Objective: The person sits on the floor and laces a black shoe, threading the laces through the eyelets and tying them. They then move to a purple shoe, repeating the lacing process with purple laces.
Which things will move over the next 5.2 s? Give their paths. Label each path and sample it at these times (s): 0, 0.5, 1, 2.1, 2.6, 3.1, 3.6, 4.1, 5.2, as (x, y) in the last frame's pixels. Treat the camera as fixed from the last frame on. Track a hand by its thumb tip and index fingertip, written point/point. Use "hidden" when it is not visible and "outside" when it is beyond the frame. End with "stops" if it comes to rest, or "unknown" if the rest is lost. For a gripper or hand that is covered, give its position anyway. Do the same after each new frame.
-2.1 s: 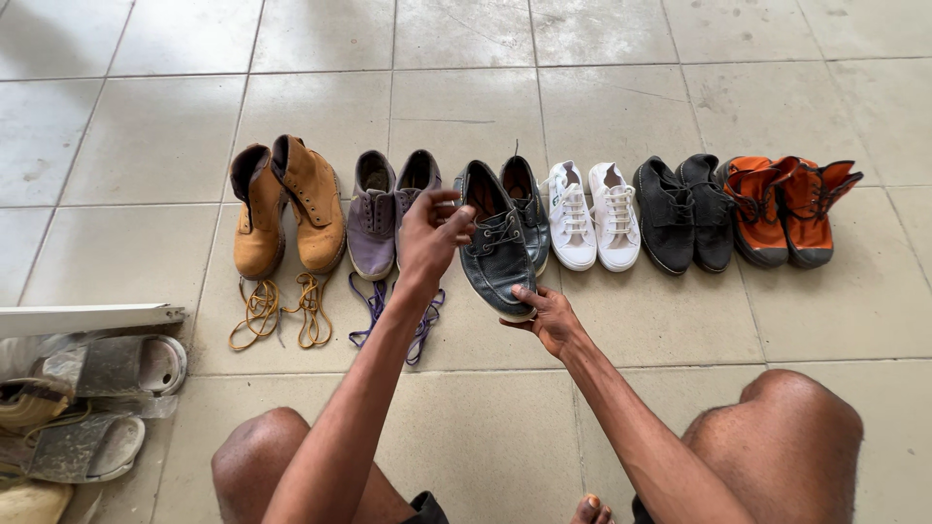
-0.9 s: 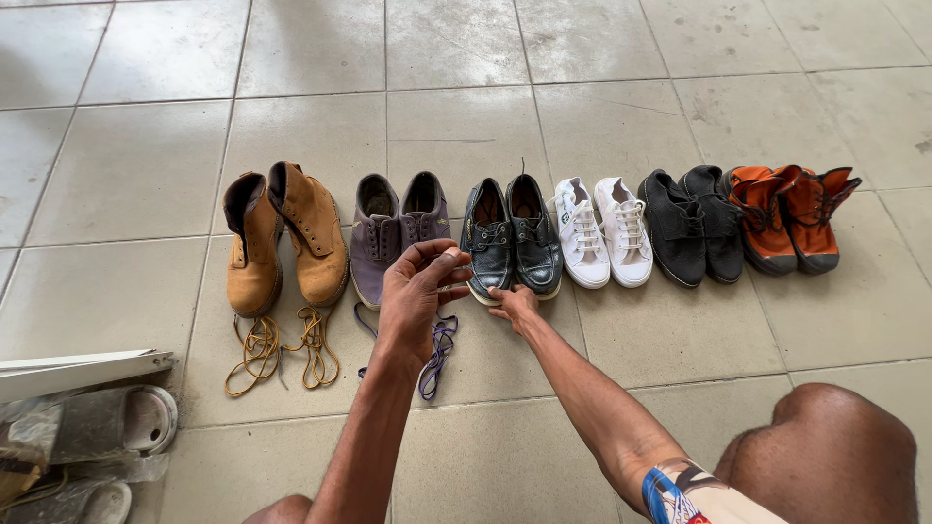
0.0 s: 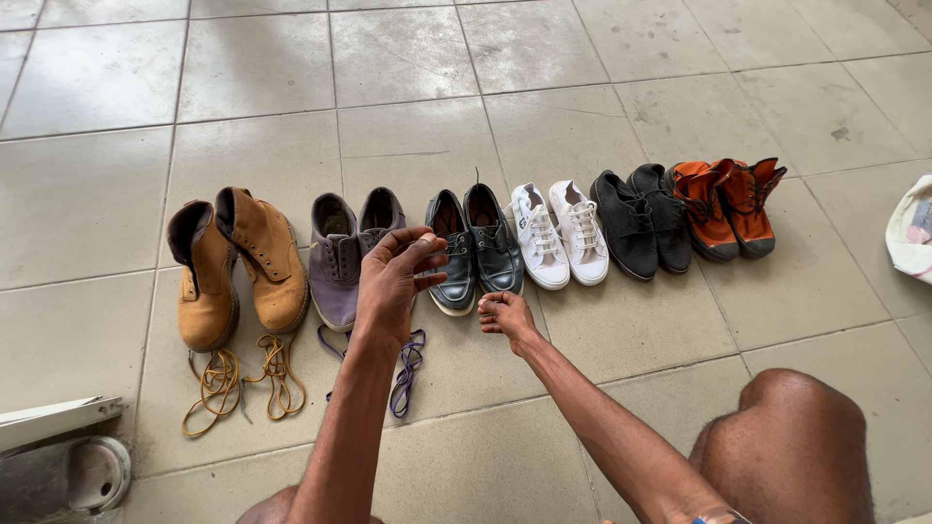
purple canvas shoe: (380, 226) (380, 226) (380, 226) (387, 249) (382, 215) (357, 294) (301, 332) (291, 336) (505, 390)
purple shoelace: (406, 371) (406, 371) (406, 371) (406, 371) (406, 371) (406, 371) (406, 371) (409, 347) (546, 329)
left hand: (428, 239)/(431, 233) (312, 251)/(315, 244) (177, 257)/(177, 245) (224, 245)/(229, 233) (286, 238)/(272, 224) (370, 269)/(327, 261) (302, 312)/(261, 296) (296, 318)/(259, 300) (498, 382)/(466, 359)
right hand: (482, 303)/(483, 302) (428, 292)/(429, 291) (403, 316)/(411, 318) (414, 285)/(412, 296) (422, 265)/(430, 262) (447, 311)/(443, 290) (425, 310)/(428, 308) (418, 335)/(423, 330) (551, 326)/(551, 326)

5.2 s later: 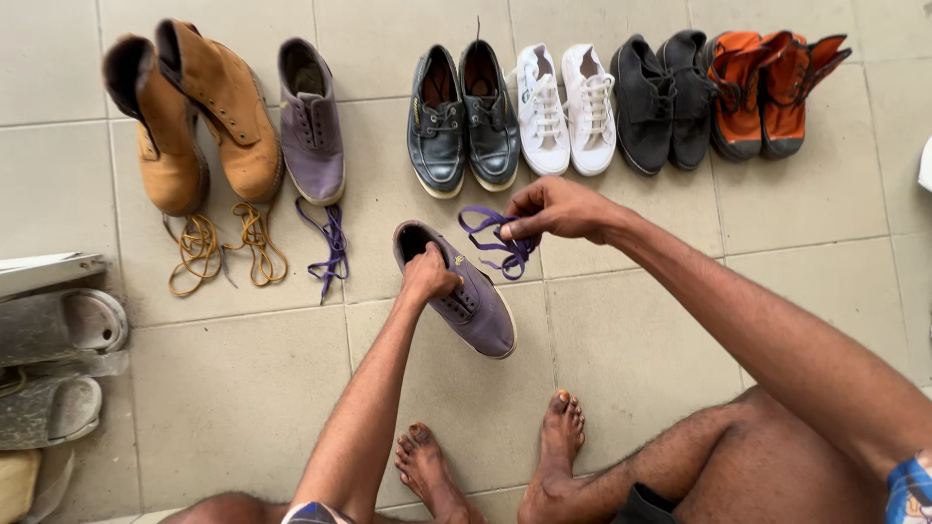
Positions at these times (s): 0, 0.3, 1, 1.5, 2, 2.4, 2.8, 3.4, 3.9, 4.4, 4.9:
purple canvas shoe: (462, 294) (479, 306) (474, 308) (472, 321) (474, 311) (464, 317) (479, 331) stops
purple shoelace: (499, 242) (499, 269) (480, 276) (478, 287) (494, 315) (494, 337) (508, 381) (546, 370) (631, 314) (549, 331) (635, 322)
left hand: (462, 282)/(433, 255) (479, 297)/(453, 266) (474, 297)/(454, 266) (470, 299)/(450, 273) (467, 304)/(440, 273) (457, 315)/(429, 286) (470, 327)/(454, 301) (506, 302)/(500, 293) (466, 296)/(471, 303) (432, 247)/(442, 240) (502, 249)/(511, 241)
right hand: (509, 236)/(512, 236) (500, 266)/(505, 265) (481, 273)/(486, 270) (483, 277)/(487, 274) (493, 307)/(495, 305) (501, 317)/(495, 308) (523, 342)/(516, 325) (610, 266)/(590, 269) (699, 257)/(719, 242) (611, 341)/(590, 327) (923, 375)/(925, 331)

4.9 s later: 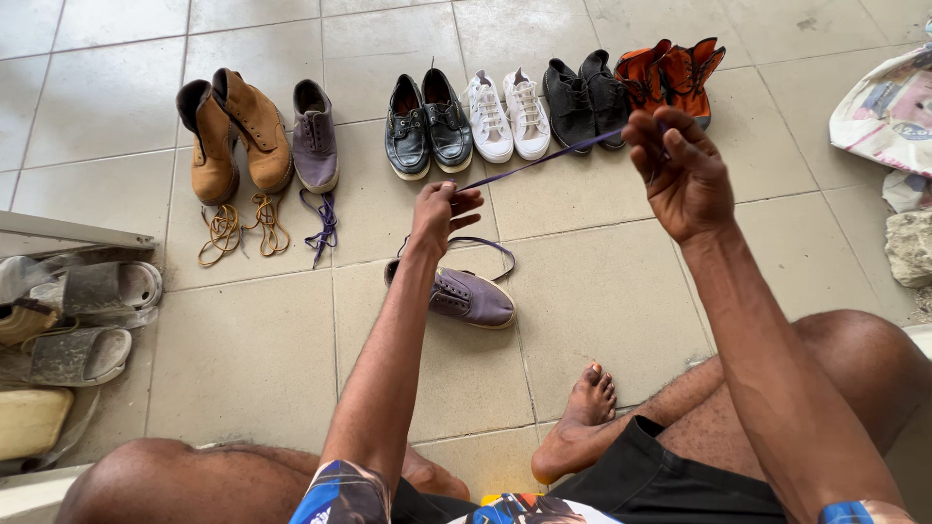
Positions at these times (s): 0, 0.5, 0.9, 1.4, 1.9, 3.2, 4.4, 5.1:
purple shoelace: (517, 173) (517, 247) (484, 244) (498, 255) (498, 257) (505, 267) stops
left hand: (449, 185)/(457, 183) (498, 193)/(513, 198) (490, 253)/(491, 250) (473, 295)/(469, 293) (465, 306)/(459, 305) (470, 321)/(465, 299) (462, 304)/(468, 295) (466, 305)/(465, 308)
right hand: (666, 131)/(660, 106) (534, 202)/(533, 197) (507, 259)/(492, 243) (486, 304)/(483, 297) (479, 300)/(480, 296) (481, 305)/(473, 296) (475, 300)/(475, 300) (474, 305)/(473, 302)

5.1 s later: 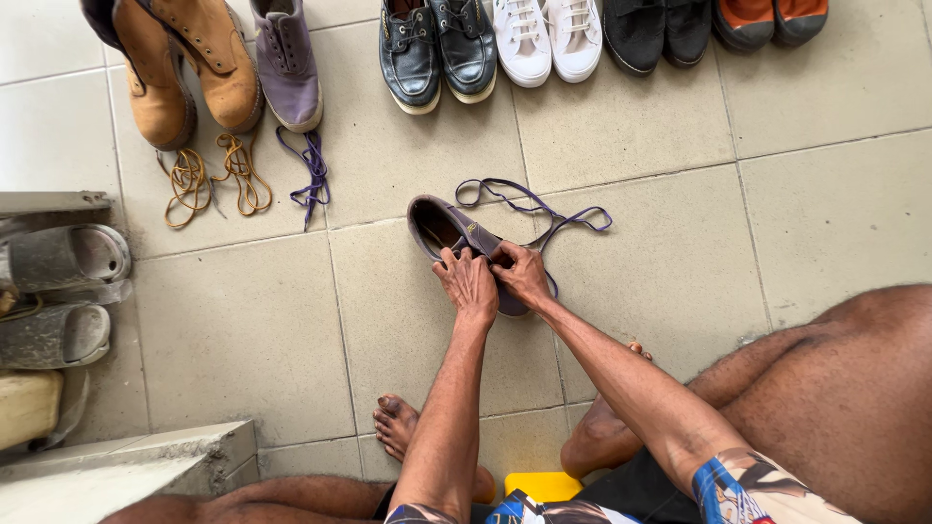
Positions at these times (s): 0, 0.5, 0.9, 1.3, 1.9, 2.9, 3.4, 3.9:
purple canvas shoe: (470, 247) (471, 248) (467, 252) (468, 246) (466, 247) (412, 317) stops
purple shoelace: (539, 213) (541, 212) (538, 213) (542, 208) (542, 204) (474, 224) (397, 269) (411, 267)
left hand: (480, 269)/(479, 270) (479, 275)/(478, 272) (480, 275)/(470, 264) (477, 269)/(469, 265) (472, 271)/(472, 269) (293, 194)/(297, 185) outside (207, 171)/(148, 151)
right hand: (491, 265)/(490, 260) (490, 270)/(489, 262) (491, 271)/(487, 260) (488, 276)/(486, 260) (488, 268)/(486, 263) (504, 269)/(504, 262) (516, 261)/(517, 252) (497, 260)/(489, 248)

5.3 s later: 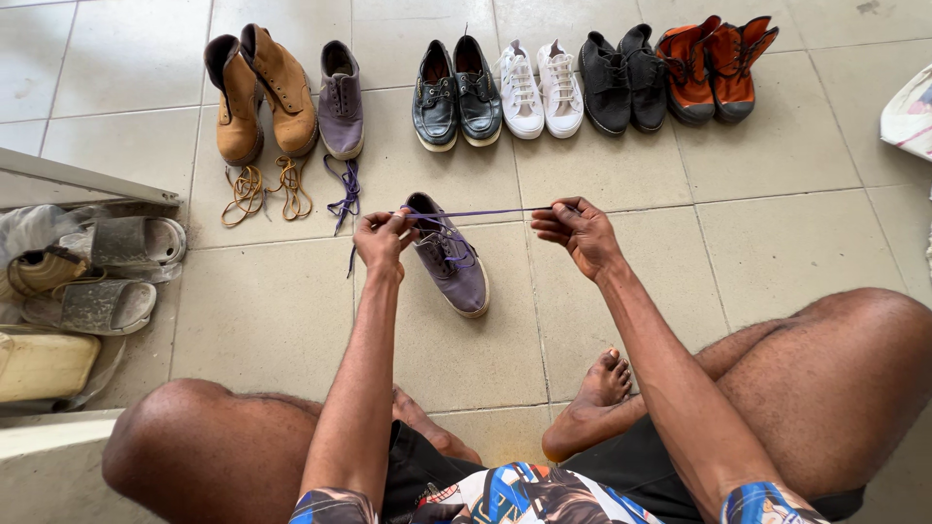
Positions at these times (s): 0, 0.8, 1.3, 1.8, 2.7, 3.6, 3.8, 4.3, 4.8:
purple canvas shoe: (447, 258) (457, 256) (458, 264) (465, 275) (479, 219) (463, 221) (463, 216) (467, 203) (481, 223)
purple shoelace: (451, 218) (482, 233) (484, 270) (480, 253) (479, 200) (476, 202) (470, 196) (471, 188) (480, 203)
left hand: (398, 213)/(390, 212) (438, 265)/(450, 248) (437, 273)/(443, 266) (465, 274)/(464, 266) (488, 236)/(485, 231) (490, 240)/(491, 231) (489, 243)/(495, 231) (486, 249)/(494, 236) (483, 251)/(496, 239)
right hand: (560, 206)/(552, 204) (650, 150)/(647, 138) (564, 188)/(555, 188) (538, 191)/(536, 182) (508, 223)/(511, 215) (508, 245)/(506, 236) (503, 242)/(501, 225) (506, 246)/(509, 235) (506, 252)/(503, 240)

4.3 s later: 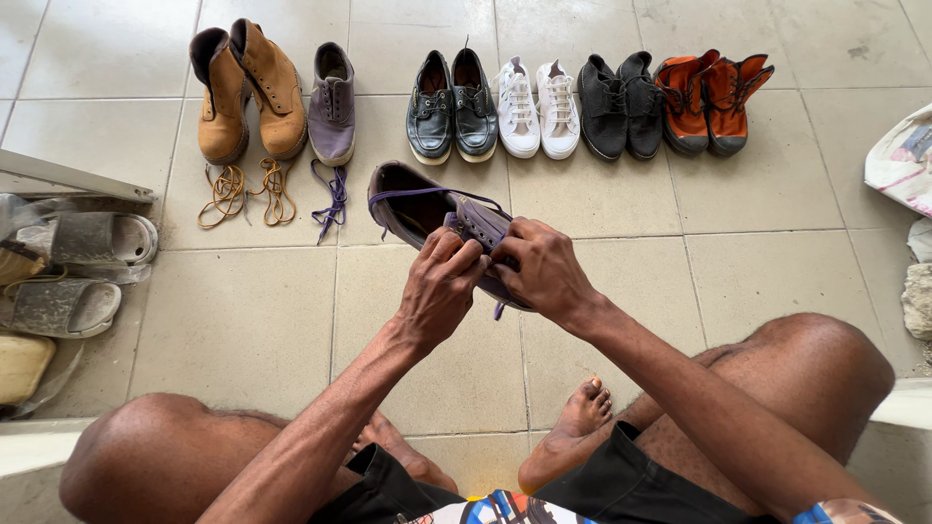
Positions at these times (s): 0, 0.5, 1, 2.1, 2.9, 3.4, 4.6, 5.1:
purple canvas shoe: (460, 230) (474, 251) (478, 267) (466, 317) (472, 322) (480, 332) (475, 334) (466, 350)
purple shoelace: (463, 210) (471, 225) (485, 253) (469, 300) (480, 305) (476, 307) (477, 305) (496, 296)
left hand: (475, 272)/(484, 260) (473, 274)/(486, 261) (477, 284)/(489, 274) (483, 328)/(481, 326) (474, 322)/(474, 316) (474, 318)/(473, 319) (475, 325)/(473, 326) (461, 347)/(458, 349)
right hand: (496, 269)/(499, 258) (496, 275)/(492, 264) (495, 291)/(490, 282) (491, 327)/(492, 319) (496, 333)/(496, 332) (496, 337)/(496, 334) (518, 347)/(512, 336) (525, 303)/(528, 289)

